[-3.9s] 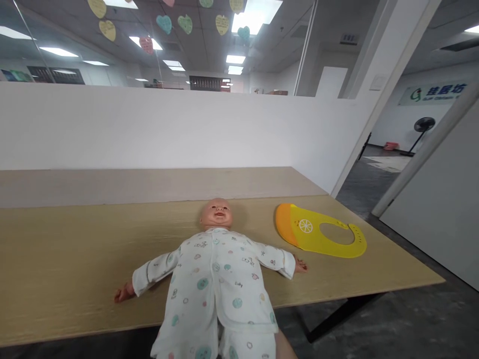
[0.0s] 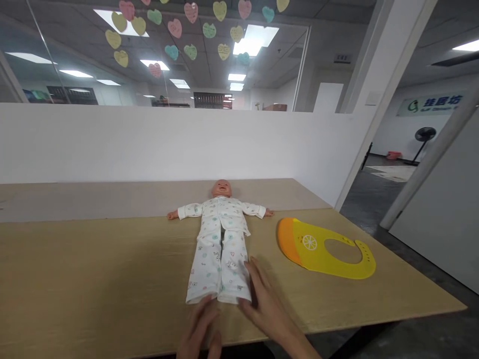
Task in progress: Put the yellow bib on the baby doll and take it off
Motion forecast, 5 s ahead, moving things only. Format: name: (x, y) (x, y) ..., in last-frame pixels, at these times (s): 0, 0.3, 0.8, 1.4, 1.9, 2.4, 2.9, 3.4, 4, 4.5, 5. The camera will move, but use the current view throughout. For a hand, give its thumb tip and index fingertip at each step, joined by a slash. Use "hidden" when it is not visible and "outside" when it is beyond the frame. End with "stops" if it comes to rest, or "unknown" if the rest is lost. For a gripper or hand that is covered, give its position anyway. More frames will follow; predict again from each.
left hand: (216, 336)/(221, 313) (225, 332)/(235, 302) unknown
right hand: (247, 303)/(244, 266) (254, 296)/(247, 271) (249, 293)/(247, 272) (245, 295)/(245, 273) stops

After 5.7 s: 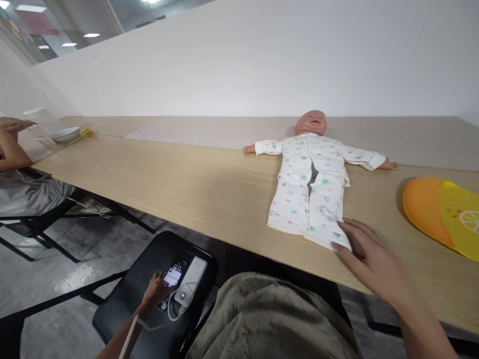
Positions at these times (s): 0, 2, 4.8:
yellow bib with orange pocket: (464, 220) (464, 220) (384, 193)
right hand: (337, 245)/(336, 225) (338, 244)/(336, 226) outside

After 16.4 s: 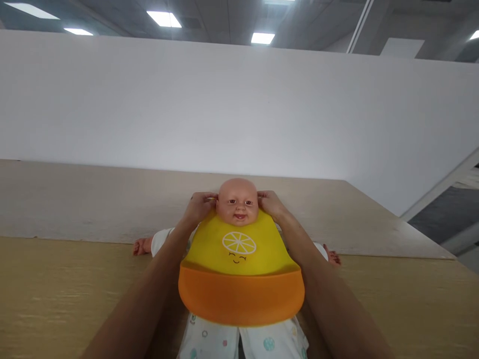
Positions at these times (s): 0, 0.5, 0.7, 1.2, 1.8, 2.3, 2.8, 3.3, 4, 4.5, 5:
yellow bib with orange pocket: (239, 255) (239, 251) (239, 248) (237, 242) (236, 242) (237, 232) (238, 236) stops
left hand: (218, 204)/(222, 201) (217, 206)/(221, 208) (217, 207)/(221, 210) (217, 209)/(219, 210) (214, 227)/(214, 224) (212, 220)/(215, 219) (206, 258)/(206, 233) (176, 250)/(183, 238) (170, 256)/(174, 246) outside unknown
right hand: (254, 204)/(249, 204) (253, 209)/(247, 210) (253, 211)/(247, 211) (256, 212)/(254, 214) (269, 234)/(268, 224) (266, 228)/(264, 222) (268, 227)/(264, 224) (298, 236)/(288, 232) (299, 262)/(295, 247) (313, 351)/(302, 314) outside/(306, 350)

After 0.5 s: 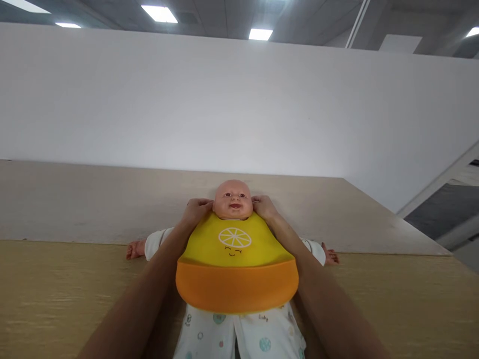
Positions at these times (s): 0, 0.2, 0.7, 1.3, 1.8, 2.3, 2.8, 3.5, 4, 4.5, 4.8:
yellow bib with orange pocket: (236, 250) (236, 248) (234, 242) (233, 242) (234, 232) (235, 236) stops
left hand: (214, 206)/(217, 208) (214, 207)/(217, 210) (214, 209)/(215, 209) (209, 228)/(210, 225) (208, 221)/(211, 219) (202, 259)/(202, 233) (170, 251)/(178, 238) (165, 258)/(169, 247) outside unknown
right hand: (250, 208)/(244, 209) (251, 210)/(245, 210) (253, 211)/(251, 213) (266, 234)/(265, 224) (263, 227)/(261, 221) (266, 226)/(261, 224) (295, 235)/(286, 231) (296, 261)/(292, 246) (311, 351)/(300, 315) outside/(304, 351) outside/(305, 354)

